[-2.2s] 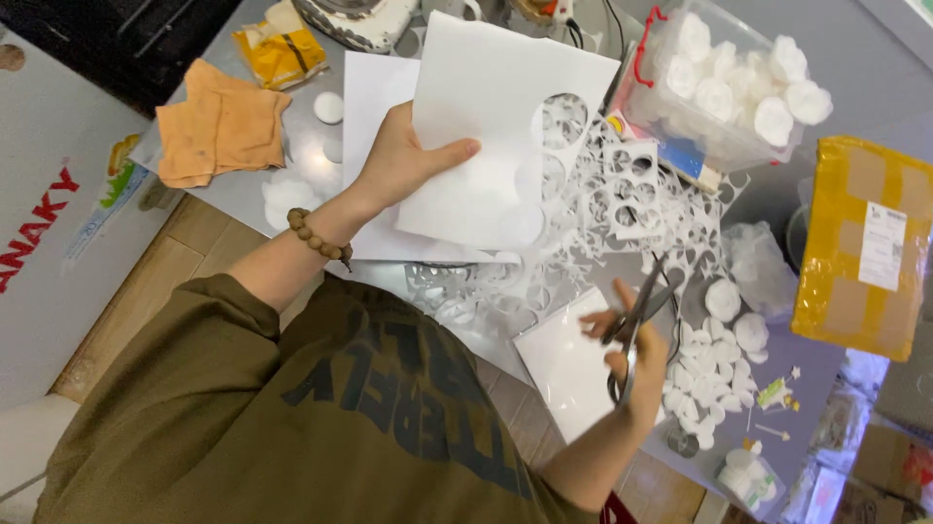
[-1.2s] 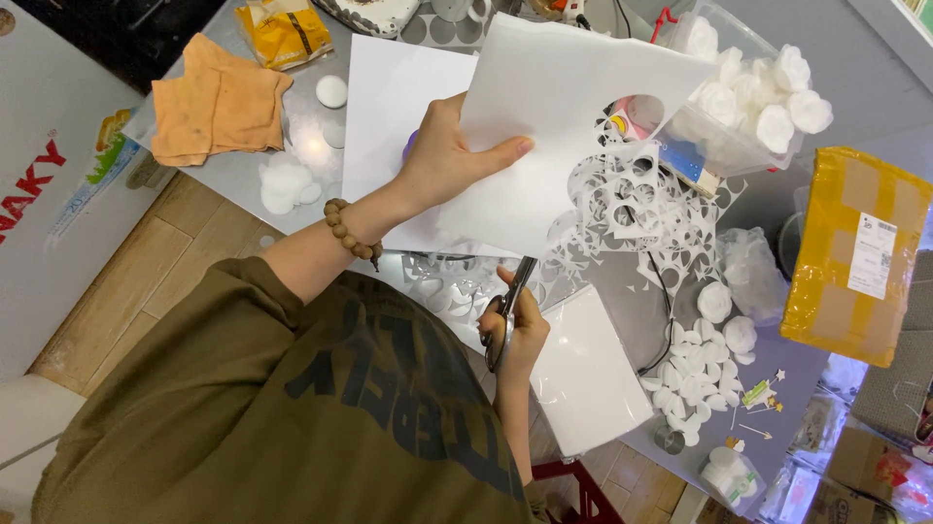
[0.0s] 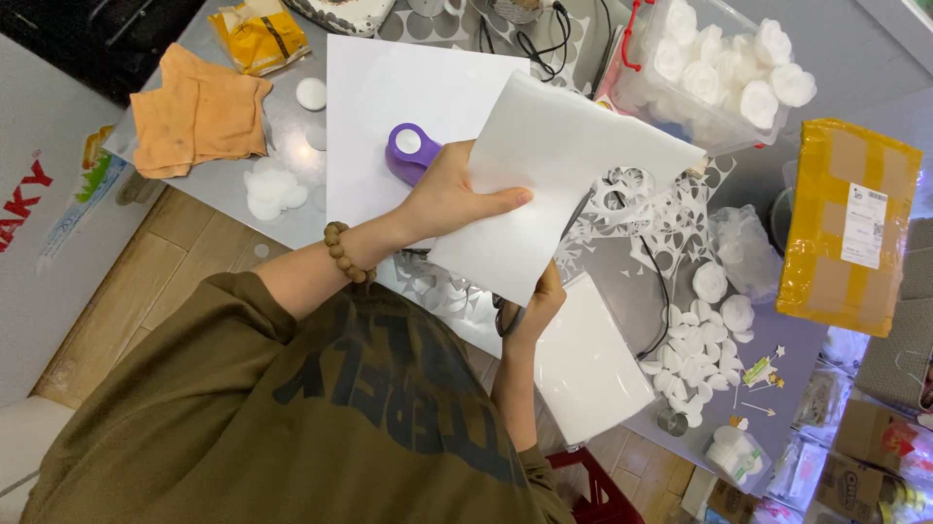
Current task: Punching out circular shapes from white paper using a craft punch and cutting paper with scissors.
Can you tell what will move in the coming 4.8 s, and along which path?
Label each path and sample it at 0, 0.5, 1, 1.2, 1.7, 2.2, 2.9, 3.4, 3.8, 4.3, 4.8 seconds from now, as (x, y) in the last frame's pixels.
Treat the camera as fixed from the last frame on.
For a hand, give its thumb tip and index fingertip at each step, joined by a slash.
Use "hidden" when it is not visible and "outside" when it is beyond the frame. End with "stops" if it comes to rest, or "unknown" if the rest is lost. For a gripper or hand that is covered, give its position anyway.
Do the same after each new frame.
metal scissors: (551, 259) (571, 231) (683, 267) (685, 263) (626, 266) (677, 316) (500, 319) (584, 203) (603, 214) (619, 222) (570, 317)
white paper sheets with trimmed edge: (542, 178) (540, 182) (523, 216) (519, 227) (581, 234) (533, 231) (561, 261) (588, 271) (588, 258) (604, 256) (382, 38)
left hand: (525, 198)/(528, 165) (525, 210)/(531, 182) (503, 239)/(518, 209) (503, 245)/(509, 221) (554, 245)/(590, 203) (543, 185)/(571, 172) (540, 157)/(561, 128) (574, 190)/(600, 148) (600, 201)/(622, 156) (600, 197)/(614, 161) outside
right hand: (520, 259)/(514, 257) (521, 250)/(526, 236) (633, 257)/(670, 233) (620, 234)/(664, 244) (584, 245)/(620, 243) (624, 302)/(658, 276) (512, 294)/(514, 275) (534, 275)/(539, 261) (565, 279)/(573, 267) (578, 280)/(587, 273) (554, 319)/(571, 318)

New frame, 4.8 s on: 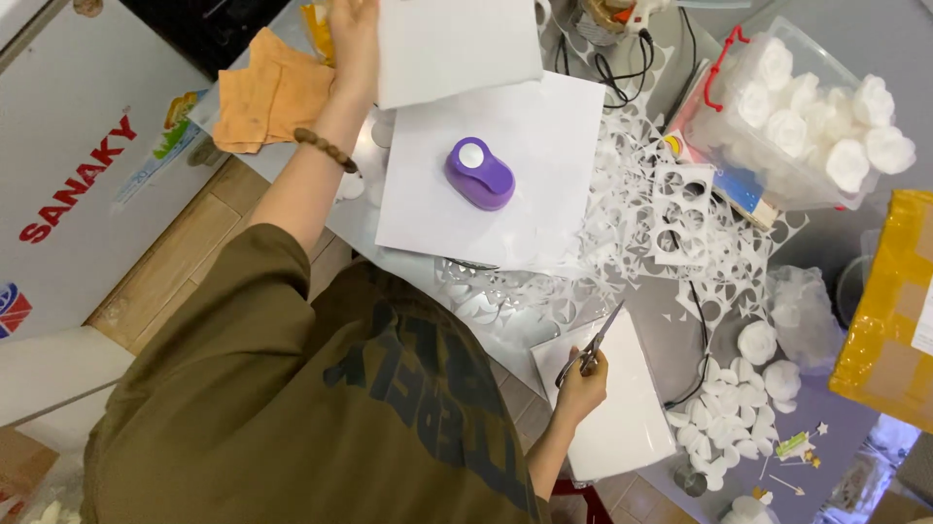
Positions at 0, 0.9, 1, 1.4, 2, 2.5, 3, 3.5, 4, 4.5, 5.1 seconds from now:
metal scissors: (590, 349) (503, 329) (499, 326) (491, 315) stops
white paper sheets with trimmed edge: (455, 44) (256, 15) (237, 23) (317, 188) (392, 223) (407, 205) (402, 192) (391, 191) (311, 217) (360, 252) (362, 254)
purple craft punch: (480, 173) (480, 173) (480, 173) (480, 173) (469, 165) (434, 93) (412, 81) (424, 139) (486, 94) (474, 95) (474, 95)
left hand: outside outside outside (324, 169)/(363, 110) (434, 179)/(477, 140) (449, 143)/(461, 130) (447, 131)/(457, 112) (424, 115)/(432, 89) (327, 132)/(329, 102) (383, 183)/(400, 141) (395, 193)/(420, 163)
right hand: (574, 349)/(592, 352) (483, 330)/(504, 330) (484, 315)/(505, 318) (474, 271)/(500, 261) (617, 247)/(652, 234) (430, 253)/(416, 225) (448, 232)/(440, 214) (399, 145)/(416, 110) (500, 121)/(510, 67) (486, 171)/(488, 164) (435, 166)/(457, 159)

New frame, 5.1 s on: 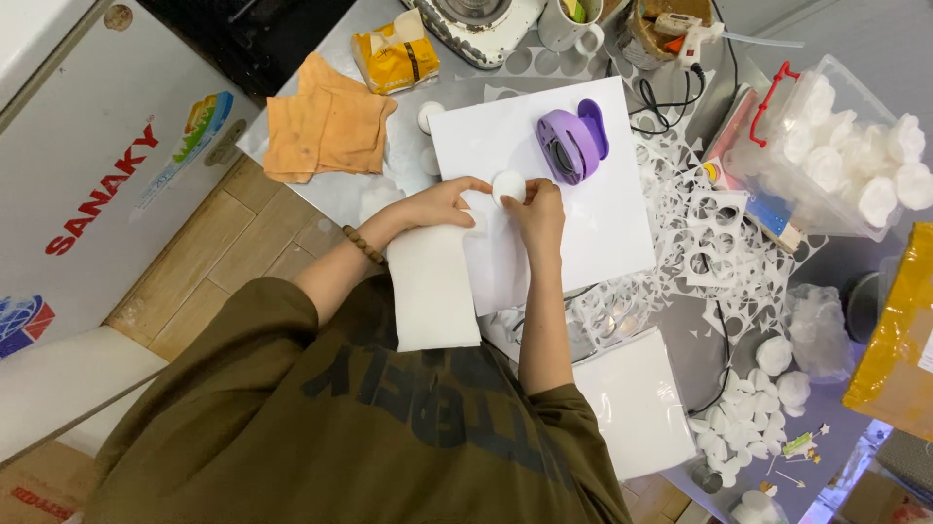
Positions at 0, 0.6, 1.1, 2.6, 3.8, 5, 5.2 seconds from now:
white paper sheets with trimmed edge: (433, 284) (441, 280) (411, 288) (418, 274) (410, 278) (456, 265) (532, 249)
purple craft punch: (571, 143) (571, 143) (571, 143) (548, 110) (560, 121) stops
small bunch of white paper circles: (509, 188) (529, 200) (446, 117) (430, 102) stops
left hand: (468, 225)/(489, 192) (466, 211)/(486, 169) (433, 233)/(453, 185) (459, 226)/(490, 210) (451, 223)/(464, 211) (492, 200)/(495, 185) (529, 168)/(523, 163)
right hand: (506, 197)/(526, 189) (514, 202)/(535, 188) (444, 116)/(436, 96) (538, 135)/(586, 101) (623, 87)/(619, 78) (594, 265)/(603, 236) (572, 310)/(578, 258)

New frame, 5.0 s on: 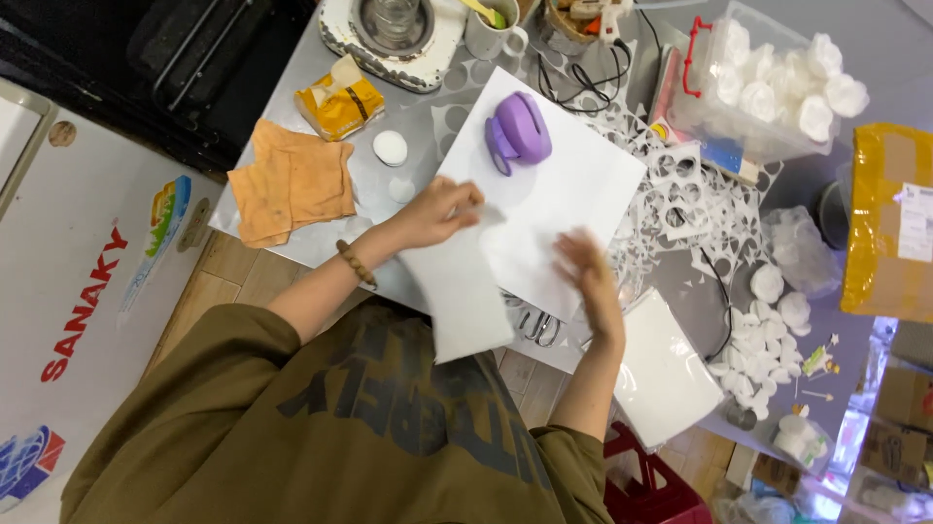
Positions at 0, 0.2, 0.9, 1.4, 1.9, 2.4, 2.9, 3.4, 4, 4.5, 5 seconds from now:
white paper sheets with trimmed edge: (462, 291) (527, 258) (541, 246) (540, 247) (546, 243) (582, 237) (618, 257) (633, 286) (601, 278) (593, 271) (592, 271)
purple craft punch: (518, 132) (518, 132) (518, 132) (518, 132) (518, 132) (518, 132) (518, 132) (544, 176) (560, 212) (575, 216) (574, 215)
left hand: (479, 224)/(477, 210) (506, 187)/(499, 184) (509, 213)/(511, 201) (510, 209)/(509, 207) (518, 225)/(515, 201) (540, 221)/(540, 197) (566, 194)/(558, 171) (568, 158)/(532, 141) (554, 193)/(531, 233) (593, 237)/(569, 203) (587, 231)/(559, 203)
right hand: (586, 257)/(586, 230) (579, 303)/(570, 255) (552, 271)/(554, 268) (555, 270)/(555, 266) (559, 272)/(564, 257) (603, 269)/(611, 254) (607, 263)/(600, 257) (619, 286)/(622, 279) (593, 282)/(582, 283) (586, 276)/(580, 277) (585, 274)/(579, 274)

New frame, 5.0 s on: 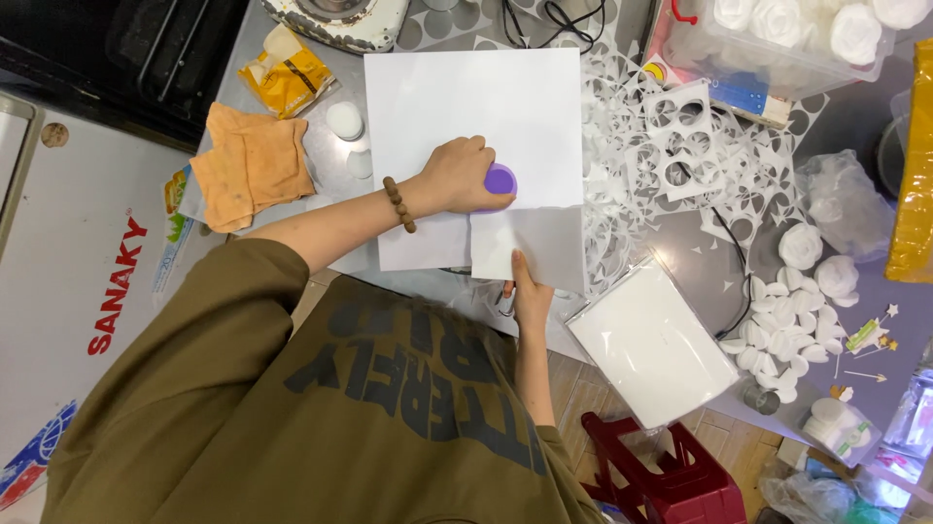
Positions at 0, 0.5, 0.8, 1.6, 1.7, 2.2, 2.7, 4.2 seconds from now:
white paper sheets with trimmed edge: (528, 246) (528, 241) (530, 238) (549, 259) (565, 274) (562, 292) (563, 292) (539, 265)
purple craft punch: (491, 185) (493, 174) (495, 172) (473, 195) (473, 195) (465, 191) (435, 131) (465, 115)
left hand: (506, 202)/(479, 171) (505, 198)/(479, 169) (506, 197)/(480, 168) (507, 204)/(487, 136) (486, 202)/(470, 149) (472, 199)/(461, 167) (437, 123)/(418, 113) (322, 226)/(324, 219)
right hand: (516, 251)/(515, 250) (518, 246)/(519, 244) (520, 244)/(519, 245) (538, 267)/(544, 259) (555, 280)/(560, 271) (547, 291)/(552, 283) (549, 291)/(557, 279) (510, 267)/(530, 256)

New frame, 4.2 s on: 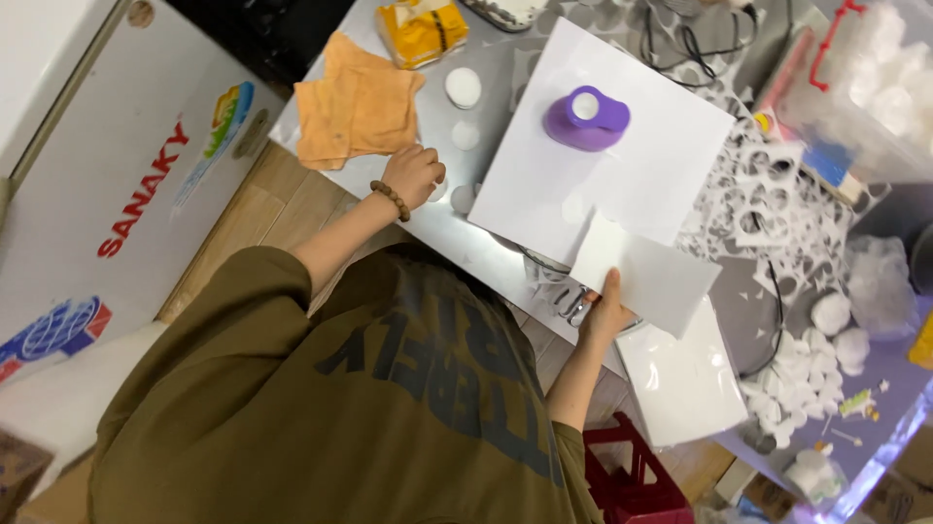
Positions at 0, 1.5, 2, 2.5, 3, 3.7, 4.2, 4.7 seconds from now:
white paper sheets with trimmed edge: (644, 274) (688, 351) (758, 382) (696, 252) (635, 231) (644, 218) (649, 206) (631, 199)
purple craft punch: (588, 119) (588, 119) (588, 119) (588, 119) (588, 119) (613, 143) (605, 144) (592, 141)
large square white backing sheet: (601, 154) (605, 169) stops
left hand: (433, 183)/(440, 177) (623, 198)/(641, 170) (754, 264)/(767, 255) (662, 228)/(642, 221) (617, 205)/(613, 185) (629, 153)/(652, 132) (628, 156)/(643, 133) (616, 160)/(623, 130)
right hand: (617, 269)/(632, 263) (664, 337)/(670, 332) (736, 368)/(735, 363) (696, 289)/(688, 273) (647, 266)/(649, 251) (628, 247)/(628, 240) (632, 235)/(631, 228) (618, 231)/(617, 223)

